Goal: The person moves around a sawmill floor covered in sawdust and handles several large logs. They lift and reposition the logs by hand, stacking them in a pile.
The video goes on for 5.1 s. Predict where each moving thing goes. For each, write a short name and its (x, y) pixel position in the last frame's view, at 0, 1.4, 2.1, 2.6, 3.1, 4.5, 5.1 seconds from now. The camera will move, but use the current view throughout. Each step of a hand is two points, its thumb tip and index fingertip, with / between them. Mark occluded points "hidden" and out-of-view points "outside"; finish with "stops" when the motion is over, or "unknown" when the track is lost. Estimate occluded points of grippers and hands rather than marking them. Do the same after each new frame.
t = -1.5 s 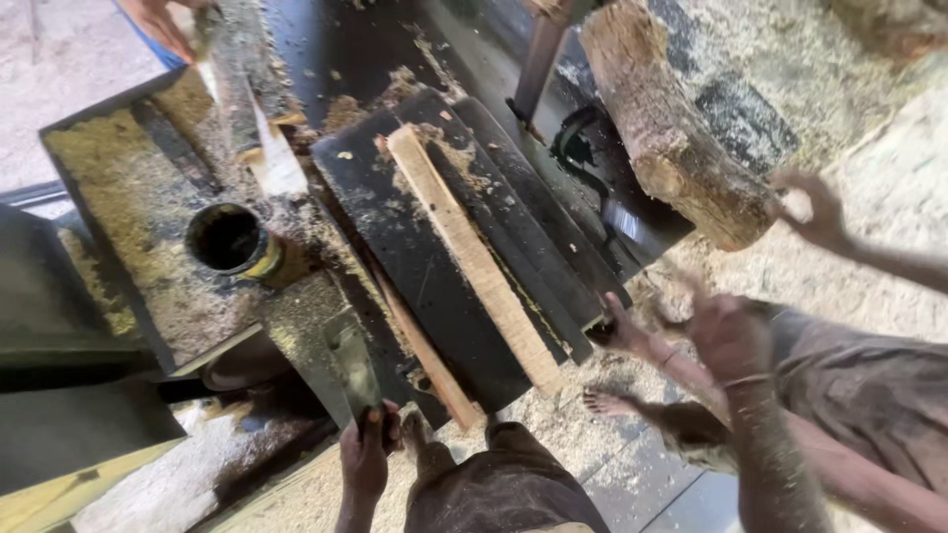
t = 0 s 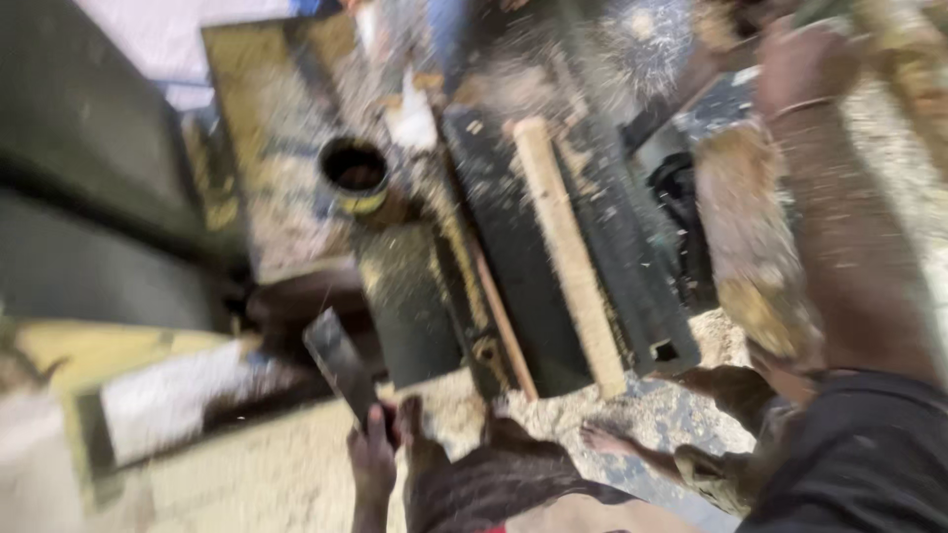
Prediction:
flat metal blade: (342, 364) hidden (297, 358) hidden hidden (451, 316) (400, 355)
thin wooden stick: (502, 321) (502, 321) (502, 321) (502, 321) (502, 321) (718, 215) (700, 206)
left hand: (375, 409)/(397, 411) outside (316, 361)/(344, 356) (376, 292)/(381, 294) (390, 284)/(378, 267) (463, 362)/(471, 374) (427, 392)/(441, 401)
right hand: (768, 30)/(782, 14) (544, 355)/(553, 323) (566, 324)/(560, 315) (558, 330)/(554, 325) (554, 326)/(551, 319) (745, 264)/(747, 236) (730, 244)/(715, 218)

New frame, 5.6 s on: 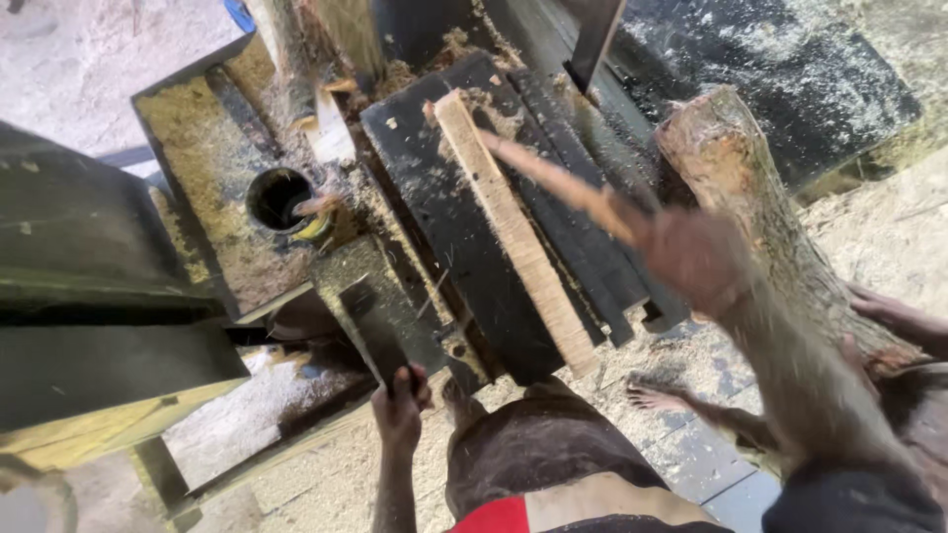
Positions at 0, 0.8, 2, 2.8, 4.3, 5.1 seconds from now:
flat metal blade: (376, 329) (290, 326) hidden (481, 264) hidden hidden
thin wooden stick: (560, 184) (482, 327) (446, 294) (446, 294) hidden hidden
left hand: (404, 370)/(420, 376) (322, 374)/(343, 371) outside (507, 293)/(467, 276) outside (947, 493)/(915, 486)
right hand: (646, 230)/(625, 204) (530, 371)/(512, 335) (483, 314)/(488, 282) (587, 381)/(580, 357) outside outside

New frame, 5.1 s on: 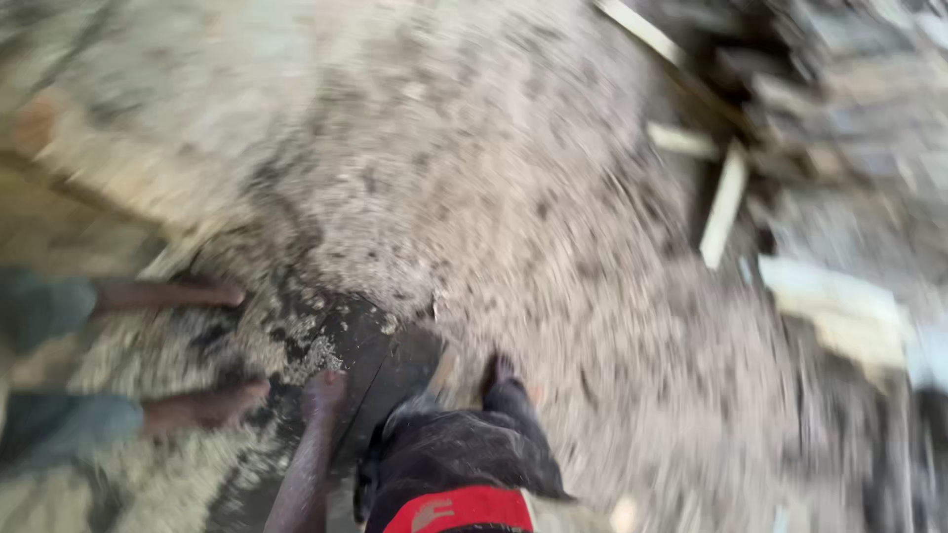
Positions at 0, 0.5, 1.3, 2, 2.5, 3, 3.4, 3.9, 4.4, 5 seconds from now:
left hand: (345, 364)/(338, 371) (340, 239)/(320, 246) outside outside outside outside outside outside outside (54, 100)/outside
right hand: (551, 458)/(549, 453) (539, 83)/(536, 73) outside outside outside outside outside outside outside outside

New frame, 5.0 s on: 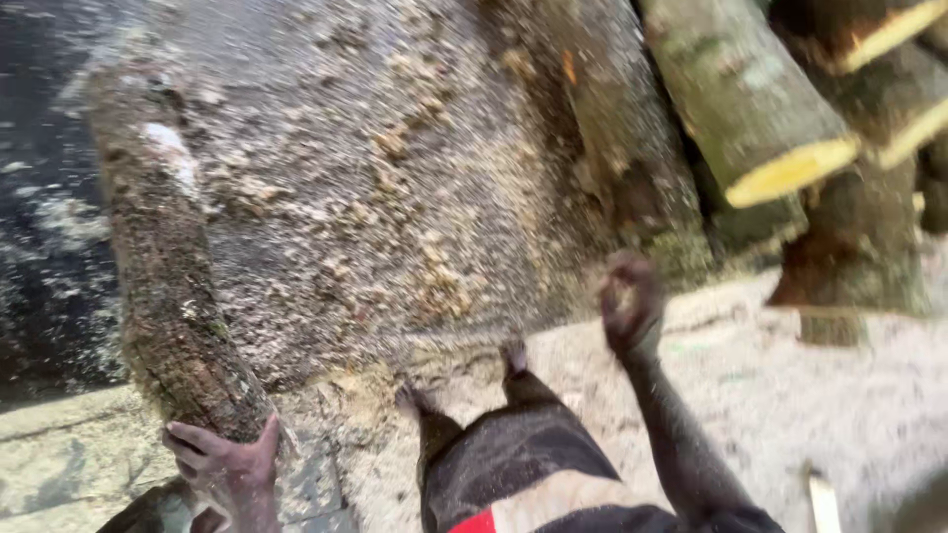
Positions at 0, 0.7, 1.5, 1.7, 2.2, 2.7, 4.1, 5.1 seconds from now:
curved olive-brown log with an orange spot: (618, 111) (618, 111) (529, 92) (488, 125) (482, 190) (482, 195) (374, 189) (242, 213)
left hand: (279, 420)/(169, 430) (299, 375)/(204, 384) (572, 225)/(507, 213) (502, 262)/(458, 234) (472, 381)/(392, 343) (473, 383)/(399, 341) (416, 373)/(368, 352) (277, 406)/(252, 378)
right hand: (610, 273)/(622, 256) (477, 433)/(469, 398) (570, 251)/(575, 221) (489, 318)/(490, 282) (506, 370)/(497, 361) (663, 193)/(694, 163) (405, 323)/(411, 276) (295, 264)/(328, 218)

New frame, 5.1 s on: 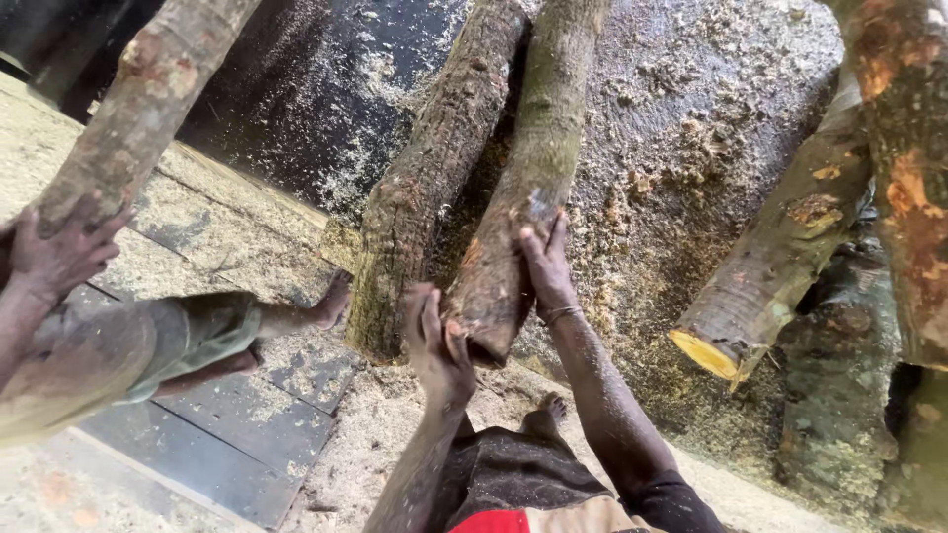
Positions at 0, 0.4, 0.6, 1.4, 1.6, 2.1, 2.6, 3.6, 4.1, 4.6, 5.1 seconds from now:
thin dark log with red-orange patches: (907, 170) (907, 170) outside (714, 191) (646, 181) (633, 146) (619, 194) (581, 211) (581, 211) (614, 204) (572, 221)
green log with a yellow cut end: (785, 230) (785, 230) (785, 230) (785, 230) (785, 230) (785, 230) (785, 230) (679, 192) (686, 207) (697, 210) (692, 223)
left hand: (447, 327)/(435, 289) (485, 307)/(459, 269) (481, 305)/(451, 269) (504, 306)/(469, 269) (543, 311)/(509, 265) (615, 247)/(587, 186) (563, 355)/(539, 304) (526, 358)/(498, 315) (553, 349)/(527, 312) (627, 308)/(606, 245) (570, 267)/(570, 232)
right hand: (526, 230)/(556, 210) (691, 257)/(793, 199) (907, 256)/outside (737, 255)/(742, 206) (719, 235)/(755, 193) (585, 205)/(626, 189) (572, 337)/(608, 294) (746, 185)/(785, 162) (683, 181)/(751, 148) (696, 245)/(699, 228) (664, 257)/(726, 242)

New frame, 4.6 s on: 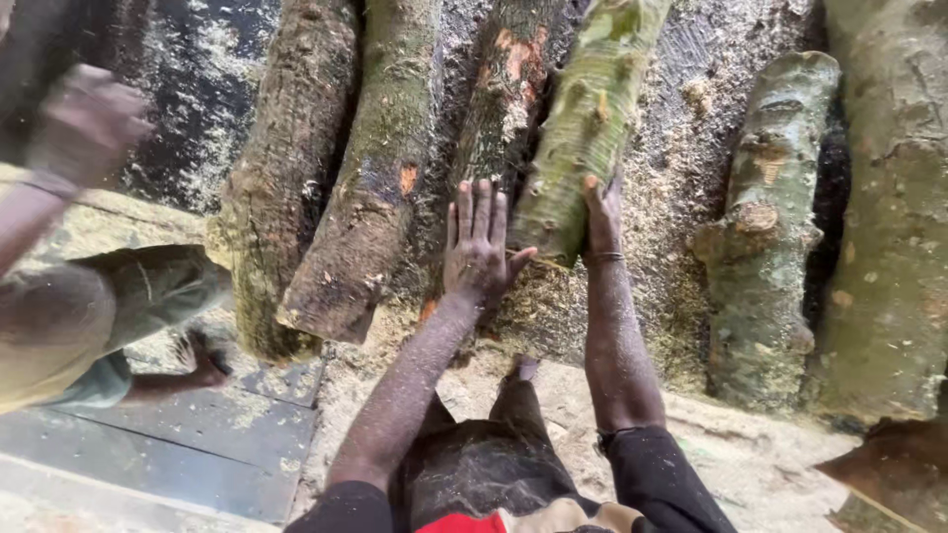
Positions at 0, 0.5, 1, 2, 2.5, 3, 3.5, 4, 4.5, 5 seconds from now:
curved olive-brown log with an orange spot: (378, 155) (378, 155) (328, 142) stops
thin dark log with red-orange patches: (496, 141) (459, 168) (417, 169) (409, 148) stops
green log with a yellow cut end: (585, 130) (582, 145) (498, 176) (497, 144) stops
short knobbly grey-green log: (763, 230) (763, 230) (763, 230) (753, 223) (732, 214) (739, 260) (739, 260) (739, 260) (689, 222) (624, 279)
left hand: (535, 250)/(503, 187) (471, 218)/(464, 180) (403, 204)/(390, 176) (489, 260)/(463, 202) (495, 263)/(470, 204) (478, 265)/(450, 205) (484, 262)/(458, 202) (571, 326)/(552, 263) (668, 338)/(615, 306) (595, 417)/(536, 352)
right hand: (587, 168)/(603, 149) (560, 188)/(633, 158) (446, 304)/(459, 256) (742, 234)/(819, 221) (704, 256)/(796, 227) (753, 439)/(751, 426) (752, 440)/(720, 397) (748, 355)/(755, 330) (705, 305)/(686, 276) (665, 301)/(634, 264)

